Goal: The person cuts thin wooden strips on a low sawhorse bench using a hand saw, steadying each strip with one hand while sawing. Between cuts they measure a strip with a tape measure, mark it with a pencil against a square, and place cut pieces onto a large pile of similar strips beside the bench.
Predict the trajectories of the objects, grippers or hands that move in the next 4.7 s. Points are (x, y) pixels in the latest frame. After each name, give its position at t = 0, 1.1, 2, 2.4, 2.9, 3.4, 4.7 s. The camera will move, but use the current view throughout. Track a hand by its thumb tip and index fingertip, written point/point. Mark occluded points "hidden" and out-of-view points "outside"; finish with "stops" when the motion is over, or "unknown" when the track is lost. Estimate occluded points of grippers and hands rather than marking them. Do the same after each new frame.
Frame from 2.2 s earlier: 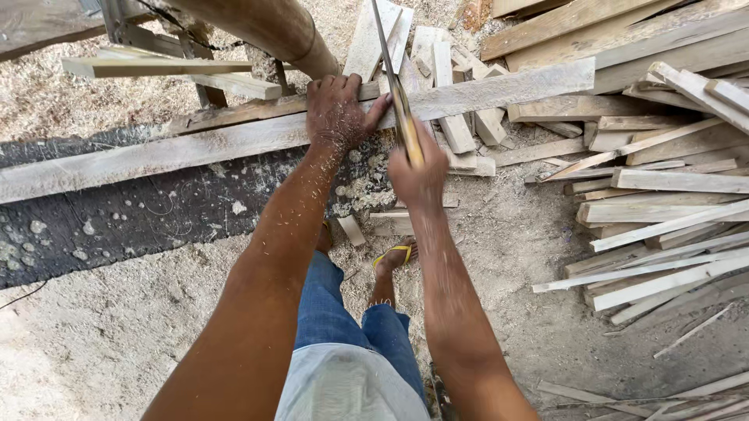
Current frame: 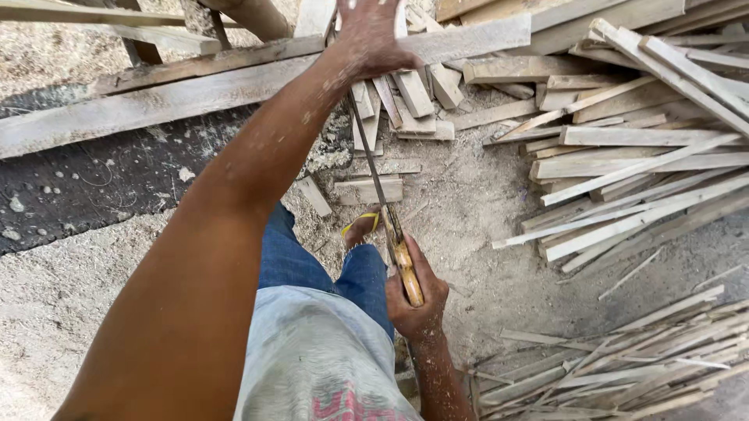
hand saw with wooden handle: (382, 199) (433, 126) outside outside outside outside outside
short pale wooden piece: hidden (386, 108) outside outside outside outside outside
right hand: (397, 272)/(410, 232) (425, 189)/(447, 160) (109, 300)/(69, 288) (6, 247)/outside outside outside outside

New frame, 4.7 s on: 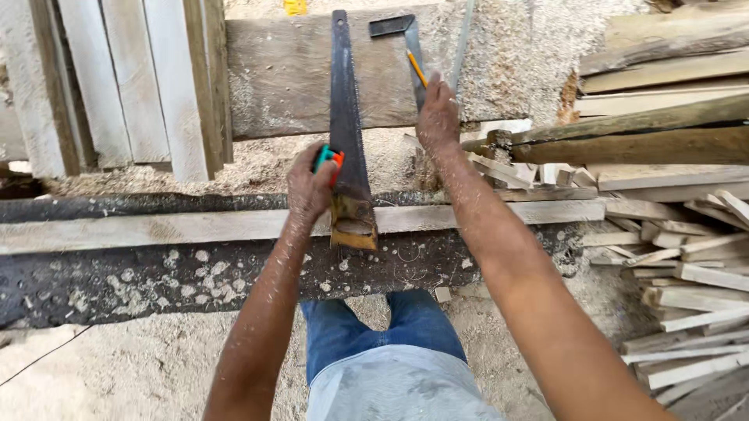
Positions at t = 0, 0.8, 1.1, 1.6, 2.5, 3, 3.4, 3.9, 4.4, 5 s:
teal and black tape measure: (328, 160) (463, 282) (450, 264) (444, 226) (437, 221) (438, 222) (439, 223) (443, 229) (383, 231) (280, 98)
orange pencil: (418, 70) (487, 266) (592, 265) (612, 214) (485, 243) (481, 241) (482, 242) (494, 255) (434, 218) (427, 73)
metal try square with black handle: (411, 42) (411, 42) (411, 42) (411, 42) (411, 42) (411, 42) (411, 42) (411, 42) (411, 42) (415, 63)
left hand: (328, 161)/(323, 147) (461, 286)/(446, 261) (455, 262)/(421, 247) (434, 225)/(409, 215) (439, 214)/(407, 207) (441, 212)/(410, 205) (441, 213)/(409, 205) (449, 222)/(425, 214) (398, 223)/(376, 223) (306, 98)/(286, 87)
right hand: (430, 96)/(439, 59) (460, 279)/(465, 275) (551, 262)/(551, 260) (588, 207)/(588, 205) (463, 228)/(470, 225) (460, 227)/(467, 226) (459, 228)/(467, 227) (462, 239)/(465, 242) (419, 223)/(421, 223) (420, 90)/(434, 86)

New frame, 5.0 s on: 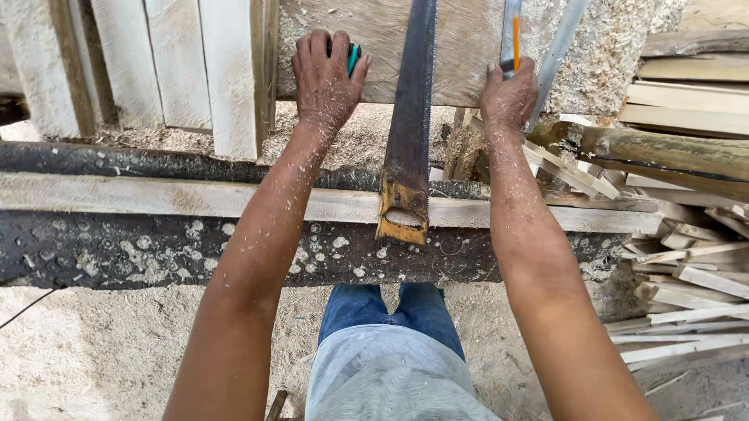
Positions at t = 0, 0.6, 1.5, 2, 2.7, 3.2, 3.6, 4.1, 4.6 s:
teal and black tape measure: (346, 55) (327, 57) stops
orange pencil: (516, 42) (517, 199) (534, 266) (545, 266) (522, 269) (528, 250) (519, 282) (472, 232) (483, 46)
metal try square with black handle: (510, 29) (510, 157) (505, 239) (502, 238) (499, 236) (498, 235) (496, 234) (475, 198) (492, 8)
left hand: (367, 54)/(344, 36) (478, 142)/(465, 99) (492, 210)/(491, 192) (489, 205)/(491, 192) (488, 209)/(491, 192) (494, 216)/(490, 196) (492, 209)/(490, 194) (467, 192)/(461, 174) (401, 168)/(388, 161)
right hand: (498, 60)/(515, 58) (480, 198)/(480, 205) (517, 257)/(499, 253) (523, 244)/(520, 238) (504, 248)/(509, 236) (510, 229)/(512, 216) (496, 271)/(494, 263) (456, 231)/(475, 218) (472, 67)/(491, 60)

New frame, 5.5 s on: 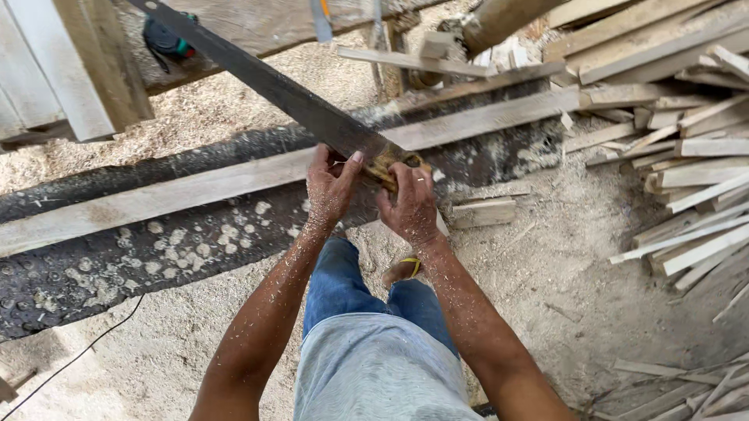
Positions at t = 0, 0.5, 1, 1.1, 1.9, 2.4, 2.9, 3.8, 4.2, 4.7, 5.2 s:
hand saw with wooden handle: (298, 103) (481, 182) (554, 139) (594, 129) (601, 103) (586, 97) (585, 112) (567, 75) (571, 119) (562, 119) (561, 125)
long pale wooden strip: (281, 170) (322, 129) (372, 144) (391, 137) (388, 128) (380, 135) (382, 136) (378, 138) (377, 139) stops
left hand: (358, 156)/(349, 155) (370, 165)/(357, 122) (476, 131)/(484, 104) (492, 117)/(510, 88) (539, 89)/(507, 59) (538, 76)/(500, 76) (539, 77)/(500, 77) (536, 80)/(498, 75) stops
right hand: (382, 188)/(395, 167) (520, 270)/(530, 267) (556, 214)/(561, 200) (587, 204)/(597, 185) (620, 163)/(629, 137) (607, 157)/(611, 131) (618, 173)/(615, 151) (582, 132)/(582, 112) (595, 173)/(595, 152) (587, 181)/(587, 161) (583, 182)/(586, 162)

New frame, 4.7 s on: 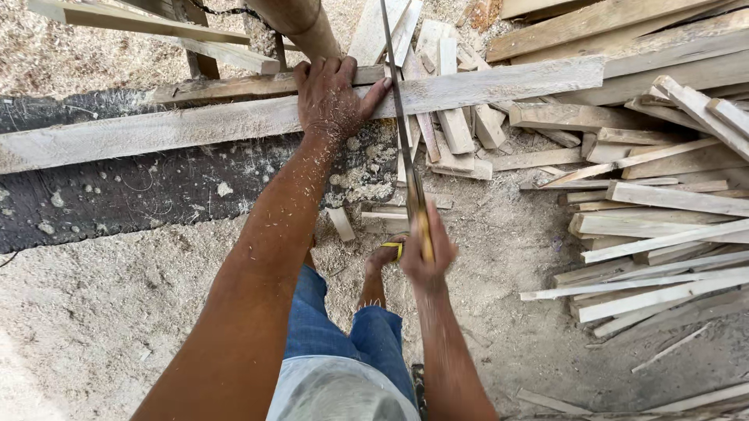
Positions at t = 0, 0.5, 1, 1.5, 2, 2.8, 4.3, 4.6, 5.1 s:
hand saw with wooden handle: (405, 140) (403, 148) (404, 148) (405, 151) (405, 153) (409, 176) (405, 126) (396, 92) (397, 105)
long pale wooden strip: (234, 120) (233, 119) (226, 122) (227, 124) (231, 122) (233, 121) (227, 123) (216, 124) (219, 123)
right hand: (418, 222)/(422, 199) (412, 224)/(419, 199) (416, 223)/(420, 198) (415, 225)/(422, 201) (415, 225)/(422, 200) (418, 246)/(429, 218) (412, 202)/(422, 171) (403, 150)/(405, 136) (403, 166)/(408, 150)

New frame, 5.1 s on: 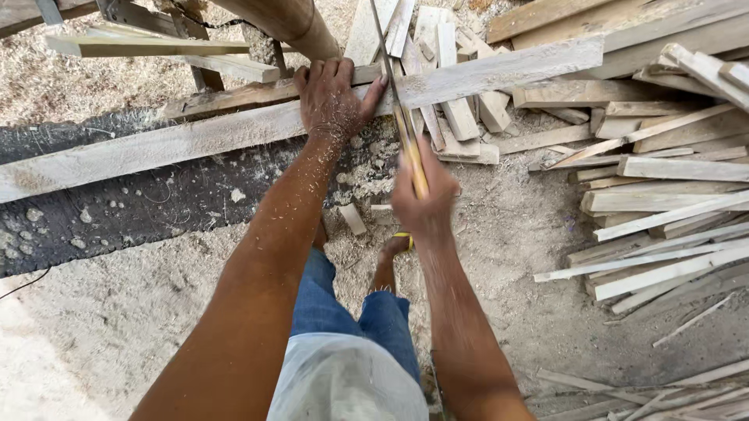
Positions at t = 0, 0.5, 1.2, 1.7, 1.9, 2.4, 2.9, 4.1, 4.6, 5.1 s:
hand saw with wooden handle: (397, 99) (406, 148) (406, 143) (401, 118) (427, 238) (409, 173) (440, 276) (417, 224) (422, 185) (474, 209)
short pale wooden piece: (501, 71) (501, 71) (501, 71) (501, 71) (501, 71) (501, 71) (504, 76) (504, 110) (557, 122) (438, 212)
left hand: (379, 80)/(347, 69) (383, 80)/(350, 69) (380, 76)/(346, 64) (380, 74)/(344, 63) (382, 76)/(345, 66) (439, 85)/(419, 18) (434, 97)/(460, 56) (429, 130)/(458, 91) (476, 148)/(493, 106) (413, 221)/(409, 186)
right hand: (406, 159)/(411, 142) (418, 212)/(428, 183) (425, 216)/(435, 189) (413, 191)/(422, 167) (450, 318)/(460, 289) (413, 215)/(428, 187) (454, 341)/(462, 309) (423, 278)/(431, 249) (420, 219)/(433, 197) (466, 258)/(485, 235)

